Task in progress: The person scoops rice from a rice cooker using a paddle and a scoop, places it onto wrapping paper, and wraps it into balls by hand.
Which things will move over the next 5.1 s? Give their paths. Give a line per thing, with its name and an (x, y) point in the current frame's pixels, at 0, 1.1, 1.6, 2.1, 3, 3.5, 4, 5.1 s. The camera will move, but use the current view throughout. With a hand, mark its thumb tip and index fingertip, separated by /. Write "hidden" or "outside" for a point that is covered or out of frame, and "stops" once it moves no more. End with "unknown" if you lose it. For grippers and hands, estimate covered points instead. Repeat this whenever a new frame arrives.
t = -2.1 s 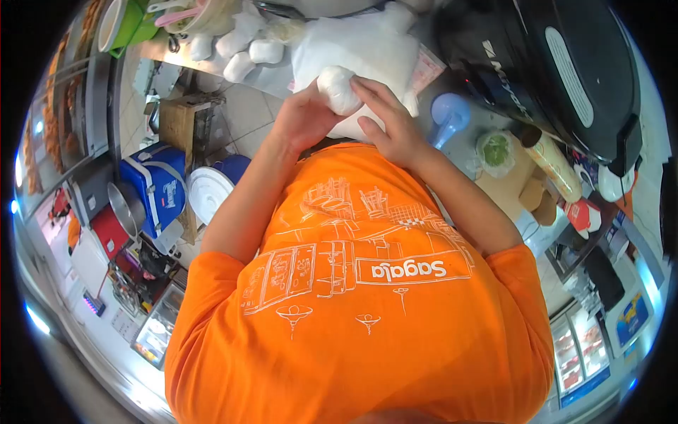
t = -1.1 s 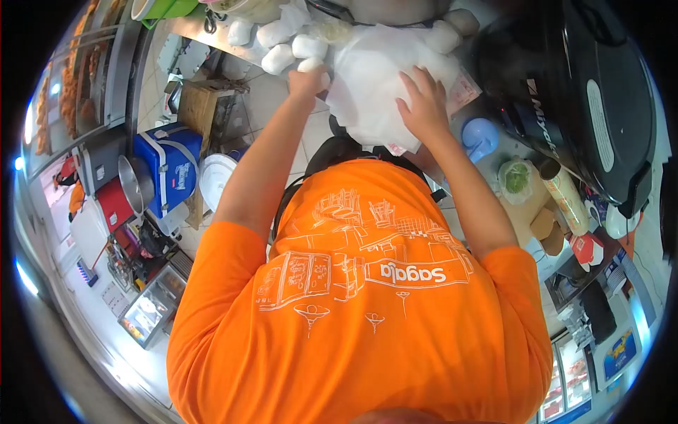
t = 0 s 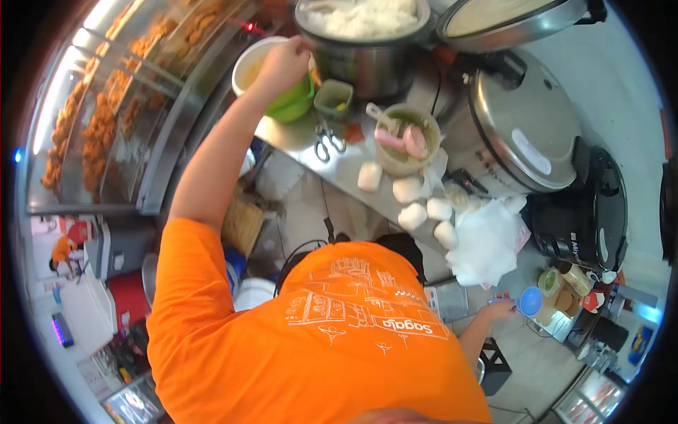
blue plastic scoop: (528, 302) (320, 18) (343, 3) (352, 9) outside (349, 5) (327, 21) outside
white rice paddle: hidden outside (284, 10) (288, 10) (290, 8) (293, 9) (291, 12) outside
left hand: (306, 52)/(307, 48) (273, 5)/(279, 12) (275, 22)/(281, 28) (276, 23)/(282, 31) (279, 22)/(282, 30) (279, 23)/(284, 32) (280, 25)/(287, 32) (303, 1)/(304, 17)
right hand: (511, 299)/(513, 301) (337, 18)/(340, 10) (352, 0)/(356, 0) outside/(361, 4) outside outside/(359, 0) (335, 16)/(330, 14) (333, 4)/(342, 1)

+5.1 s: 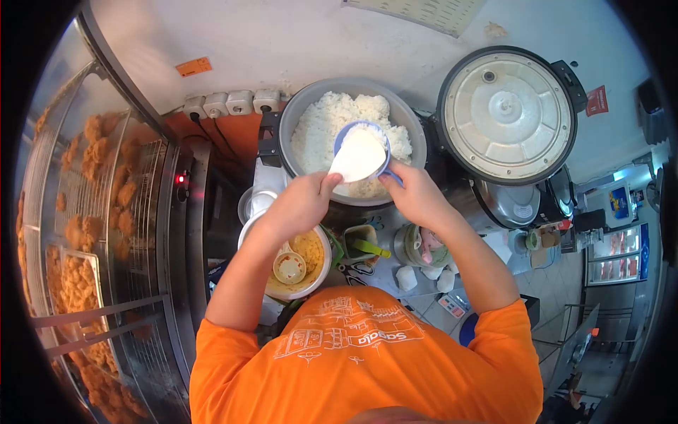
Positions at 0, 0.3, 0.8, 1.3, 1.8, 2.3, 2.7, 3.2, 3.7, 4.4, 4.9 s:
blue plastic scoop: (363, 145) (385, 102) (334, 94) (309, 134) (336, 164) (382, 178) (394, 180) (403, 174) (406, 165) (396, 160) (395, 157)
white rice paddle: (357, 159) (310, 128) (250, 167) (274, 173) (287, 171) (367, 177) (384, 175) (403, 164) (404, 152) (356, 138) (350, 153)
left hand: (337, 174)/(331, 189) (290, 160)/(295, 180) (262, 198)/(275, 192) (280, 199)/(289, 186) (283, 197)/(295, 198) (347, 188)/(334, 207) (367, 190)/(349, 206) (395, 179)/(368, 192) (377, 174)/(386, 156) (340, 151)/(334, 141) (345, 159)/(326, 162)
right hand: (383, 175)/(378, 160) (404, 133)/(403, 123) (360, 118)/(353, 96) (331, 146)/(324, 139) (366, 174)/(357, 172) (381, 209)/(379, 194) (389, 211)/(395, 188) (396, 203)/(402, 187) (404, 197)/(409, 178) (401, 196)/(402, 180) (398, 191)/(391, 180)

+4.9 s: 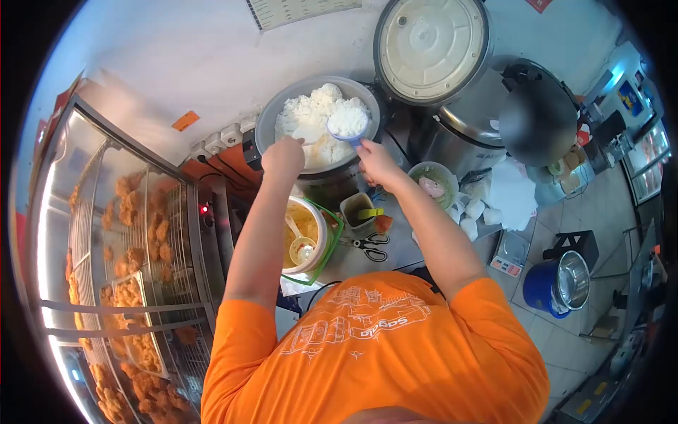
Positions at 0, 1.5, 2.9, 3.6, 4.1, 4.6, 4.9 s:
blue plastic scoop: (349, 123) (513, 191) (537, 170) stops
left hand: (302, 139)/(294, 148) (507, 223)/(506, 215) (525, 222)/(525, 219) (503, 210)/(499, 219) (504, 200)/(499, 196) (497, 198)/(493, 191) (505, 198)/(504, 196)
right hand: (358, 147)/(353, 142) (517, 214)/(518, 195) (540, 202)/(537, 201) (518, 193)/(519, 191) (511, 182)/(507, 174) (510, 178)/(503, 175) (521, 181)/(519, 181)

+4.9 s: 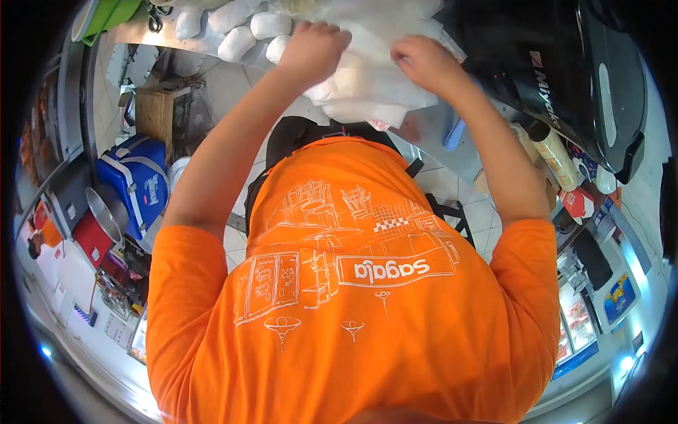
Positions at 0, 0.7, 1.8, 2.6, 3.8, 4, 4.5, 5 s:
rice ball: (351, 81) (363, 90) (372, 84) (373, 82) (385, 81) (385, 80) (331, 89) (227, 121)
white wrapping paper sheet: (366, 61) (366, 74) (367, 81) (366, 83) (384, 80) (379, 70) (398, 67) (326, 34)
left hand: (333, 50)/(337, 46) (336, 104)/(342, 95) (338, 90)/(342, 75) (335, 104)/(343, 74) (389, 91)/(372, 91) (397, 81)/(380, 85) (398, 86)/(384, 62) (296, 46)/(318, 26)
right hand: (402, 65)/(399, 60) (396, 104)/(392, 95) (382, 107)/(391, 88) (381, 114)/(391, 88) (384, 115)/(387, 108) (386, 114)/(387, 102) (386, 115)/(386, 98) (359, 98)/(338, 50)

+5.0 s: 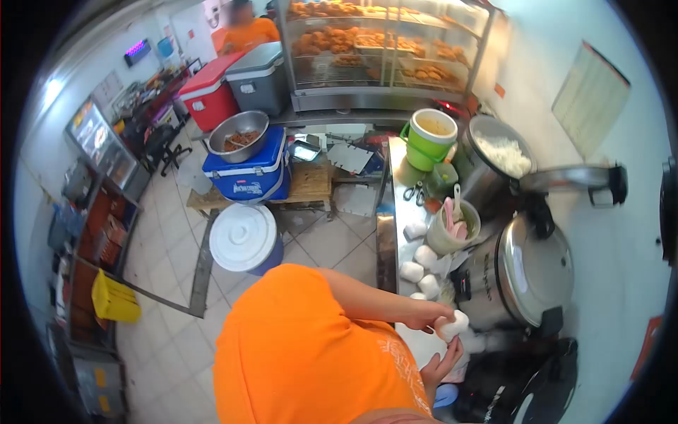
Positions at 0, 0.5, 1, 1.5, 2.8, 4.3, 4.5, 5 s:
rice ball: (452, 324) (363, 243) (266, 241) hidden hidden (245, 282) (236, 285) hidden
white wrapping paper sheet: (452, 324) (363, 243) (266, 241) hidden hidden (245, 282) (236, 285) hidden
left hand: (451, 320)/(456, 320) (363, 235)/(375, 236) (269, 249)/(263, 242) (235, 283)/(233, 278) (270, 236)/(275, 223) (254, 283)/(244, 279) (247, 280)/(234, 277) (260, 278)/(249, 271)
right hand: (437, 355)/(455, 336) (367, 274)/(377, 243) (353, 278)/(357, 273) (364, 298)/(366, 305) (352, 333)/(350, 335) (353, 280)/(356, 282) (357, 284)/(359, 287) (361, 293)/(363, 294)

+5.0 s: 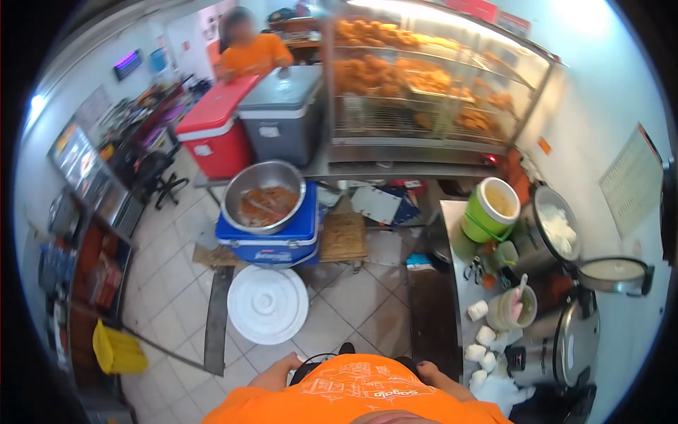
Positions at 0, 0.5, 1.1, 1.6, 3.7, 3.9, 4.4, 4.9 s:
rice ball: hidden hidden hidden (289, 359) hidden (354, 256) (452, 300) hidden
white wrapping paper sheet: hidden hidden hidden (289, 359) hidden (354, 256) (452, 300) hidden
left hand: (313, 369)/(292, 355) (296, 368)/(280, 356) (291, 359)/(278, 345) (300, 365)/(283, 353) (286, 124)/(288, 115) (366, 252)/(362, 252) (374, 350)/(368, 344) outside
right hand: (415, 366)/(415, 366) (415, 365)/(416, 365) (414, 365)/(413, 363) (362, 244)/(363, 227) (421, 355)/(420, 355) (407, 327)/(409, 315) (447, 303)/(454, 288) (454, 296)/(458, 279)

